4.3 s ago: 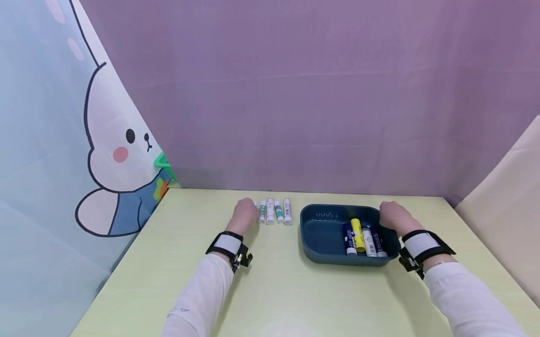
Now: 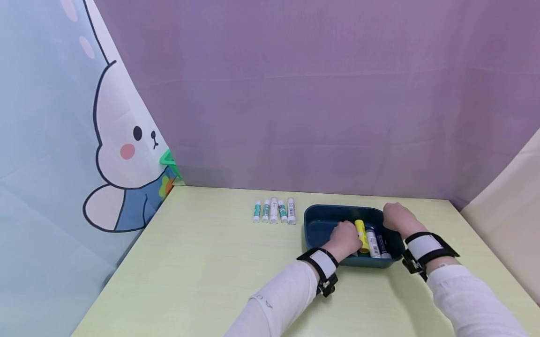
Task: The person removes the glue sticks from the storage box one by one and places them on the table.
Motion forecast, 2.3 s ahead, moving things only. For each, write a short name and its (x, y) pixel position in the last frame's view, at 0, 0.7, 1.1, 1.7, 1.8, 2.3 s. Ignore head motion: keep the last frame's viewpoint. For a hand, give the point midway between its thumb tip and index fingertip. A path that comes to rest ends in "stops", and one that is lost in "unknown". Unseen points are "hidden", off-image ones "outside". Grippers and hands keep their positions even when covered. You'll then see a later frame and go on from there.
navy and white glue stick: hidden (352, 241) (343, 236) (328, 221) (323, 217) (291, 202)
left hand: (356, 239) (354, 239) (347, 233) (330, 213) (326, 210) (296, 198)

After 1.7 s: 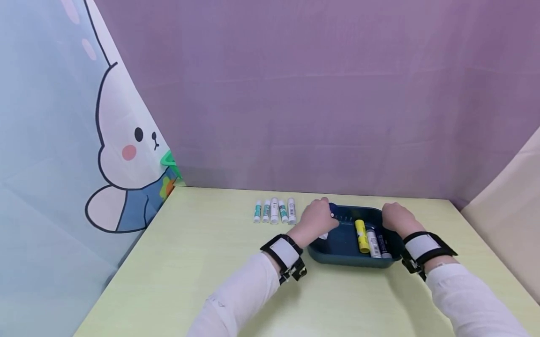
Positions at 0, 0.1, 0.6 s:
navy and white glue stick: (328, 221) (324, 217) (292, 202)
left hand: (330, 213) (326, 210) (296, 198)

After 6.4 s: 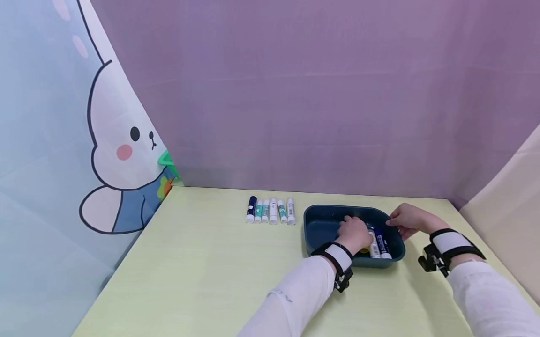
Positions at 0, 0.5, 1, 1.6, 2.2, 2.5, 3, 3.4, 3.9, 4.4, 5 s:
yellow glue stick: (364, 249) (361, 249) (359, 245) (353, 240) (332, 221) (315, 208) (273, 200) (250, 197) (243, 202) (240, 205) (239, 208)
left hand: (362, 230) (365, 240) (365, 242) (357, 242) (337, 220) (321, 207) (278, 195) (253, 193) (246, 199) (239, 204) (240, 209)

